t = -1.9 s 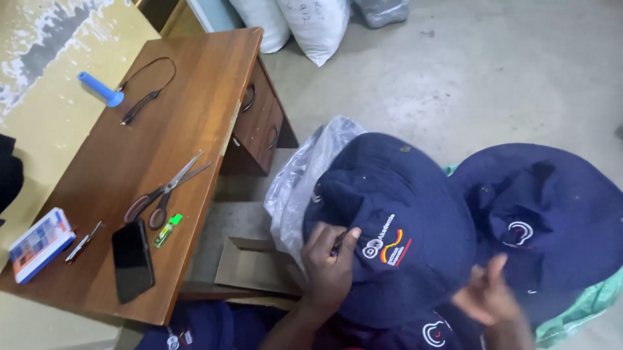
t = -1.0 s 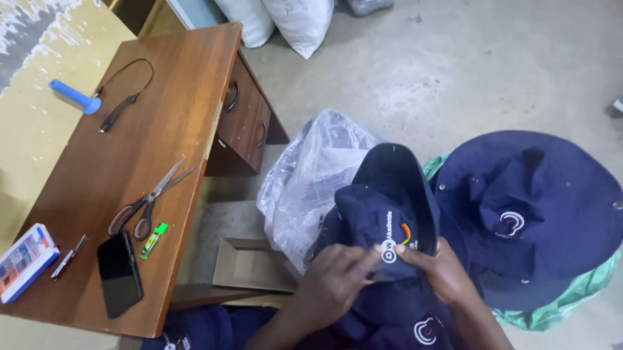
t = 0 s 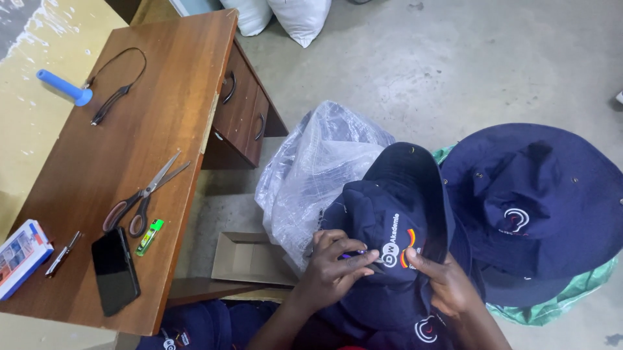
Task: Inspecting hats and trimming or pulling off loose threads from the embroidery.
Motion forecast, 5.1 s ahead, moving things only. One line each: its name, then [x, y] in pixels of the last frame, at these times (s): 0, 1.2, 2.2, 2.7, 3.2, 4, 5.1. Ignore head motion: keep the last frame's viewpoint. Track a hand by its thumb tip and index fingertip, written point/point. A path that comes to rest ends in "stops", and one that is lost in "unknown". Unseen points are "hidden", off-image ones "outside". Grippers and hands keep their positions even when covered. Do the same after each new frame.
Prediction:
navy bucket hat with logos: [391, 219] [396, 221] [398, 224] [401, 223] [398, 225] [403, 223] [400, 228]
left hand: [373, 270]/[377, 256] [382, 262]/[379, 255] stops
right hand: [406, 252]/[395, 238] [404, 258]/[400, 239] [405, 263]/[404, 234] [405, 263]/[403, 235] [403, 267]/[403, 237] [405, 266]/[408, 234] [402, 271]/[402, 243]

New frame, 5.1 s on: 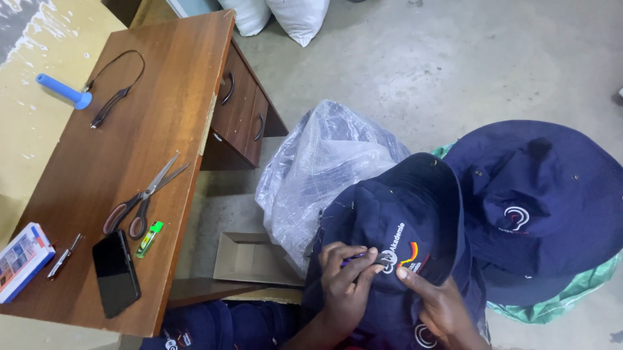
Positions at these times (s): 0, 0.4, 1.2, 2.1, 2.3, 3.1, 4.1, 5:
navy bucket hat with logos: [397, 227] [396, 227] [397, 228] [397, 229] [397, 229] [395, 230] [397, 230] [362, 231]
left hand: [380, 261]/[376, 253] [381, 263]/[374, 253] [382, 269]/[381, 255] [372, 254]/[372, 253] [372, 252]/[375, 255] [373, 254]/[374, 254] [358, 263]/[367, 249] [348, 282]/[366, 261]
right hand: [399, 271]/[400, 243] [396, 271]/[398, 240] [398, 271]/[401, 238] [397, 273]/[400, 241] [398, 273]/[402, 241] [396, 274]/[403, 239] [392, 266]/[389, 239] [382, 269]/[385, 252]

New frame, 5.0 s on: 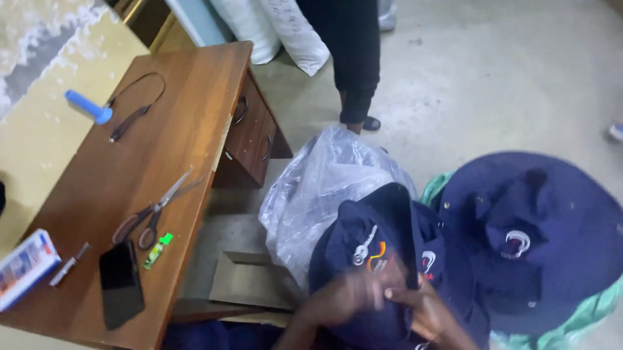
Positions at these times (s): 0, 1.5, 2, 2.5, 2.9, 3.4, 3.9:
navy bucket hat with logos: [368, 253] [373, 257] [389, 255] [381, 257] stops
small purple thread snips: hidden [325, 262] [361, 285] [387, 295] [383, 291] [386, 289] hidden
left hand: [357, 301]/[375, 281] [331, 252]/[338, 242] [367, 282]/[360, 251] [395, 295]/[376, 263] [387, 293]/[378, 268] [388, 294]/[380, 270] [382, 287]/[381, 268]
right hand: [388, 291]/[390, 275] [458, 244]/[453, 231] [402, 281]/[402, 261] [394, 285]/[394, 277] [387, 285]/[389, 279] [388, 288]/[390, 282] [404, 302]/[401, 290]

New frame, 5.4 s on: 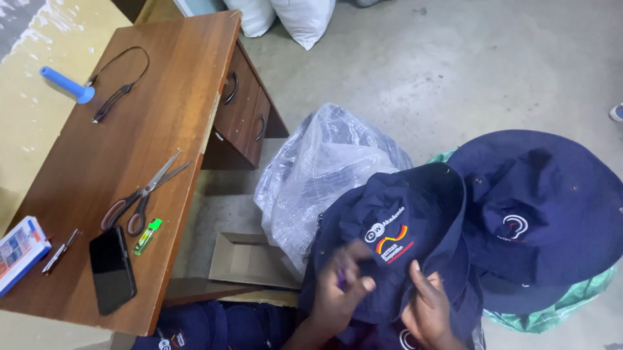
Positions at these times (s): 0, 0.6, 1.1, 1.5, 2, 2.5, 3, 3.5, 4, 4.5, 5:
navy bucket hat with logos: [391, 238] [397, 234] [401, 252] [403, 255] [323, 281] outside [214, 317] stops
small purple thread snips: [343, 278] [364, 294] [331, 227] [344, 235] [333, 213] [326, 200] [321, 191] hidden hidden hidden [290, 173]
translucent plastic sack: [319, 173] [319, 173] [319, 173] [319, 173] [319, 173] [319, 173] [331, 164] [314, 165] [321, 157] [315, 157] [315, 148]
left hand: [372, 284]/[363, 257] [382, 296]/[400, 286] [339, 223]/[341, 205] [351, 238]/[354, 216] [259, 278]/[260, 265] [210, 322]/[219, 304] [326, 193]/[329, 190] [329, 180]/[335, 174] [338, 163]/[339, 170] [321, 166]/[322, 167] [297, 160]/[290, 163]
right hand: [413, 261]/[413, 270] [418, 271]/[424, 284] [458, 273]/[450, 271] [463, 274]/[446, 261] [421, 266]/[417, 256] [370, 273]/[366, 267] [358, 200]/[353, 206] [353, 182]/[352, 178] [350, 163]/[344, 157] [344, 152]/[332, 145] [365, 150]/[345, 141]

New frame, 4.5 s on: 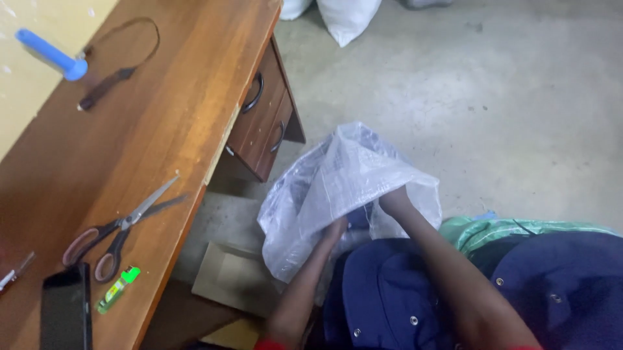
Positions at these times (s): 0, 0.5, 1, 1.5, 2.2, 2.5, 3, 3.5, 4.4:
navy bucket hat with logos: [356, 216] [355, 241] [371, 260] [428, 323] outside outside outside outside outside
small purple thread snips: hidden [316, 231] [327, 245] [258, 249] outside outside outside outside outside
translucent plastic sack: [341, 190] [349, 190] [373, 224] [304, 258] [365, 288] stops
left hand: [352, 214]/[353, 215] [328, 218]/[318, 217] [343, 232]/[341, 231] [264, 248]/[270, 230] outside outside outside outside outside
right hand: [378, 192]/[364, 179] [412, 207]/[389, 189] [364, 323]/[382, 259] [506, 308]/[496, 272] outside outside outside outside outside

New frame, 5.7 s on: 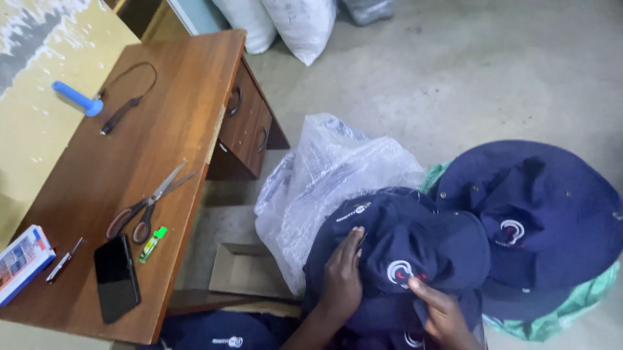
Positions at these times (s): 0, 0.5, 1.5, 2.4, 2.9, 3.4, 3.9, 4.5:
navy bucket hat with logos: [401, 251] [399, 255] [397, 257] [386, 248] stops
small purple thread snips: hidden [354, 233] [378, 282] [378, 284] [375, 278] [375, 276] hidden hidden
left hand: [354, 252]/[357, 230] [358, 231]/[365, 221] [377, 286]/[368, 260] [377, 292]/[366, 266] [377, 286]/[365, 263] [377, 286]/[365, 261] [373, 279]/[364, 262] [372, 282]/[362, 263]
right hand: [412, 290]/[403, 272] [401, 275]/[392, 263] [397, 275]/[394, 264] [379, 280]/[373, 265] [382, 282]/[370, 267] [384, 284]/[373, 268] [380, 307]/[375, 285] [379, 288]/[366, 274]

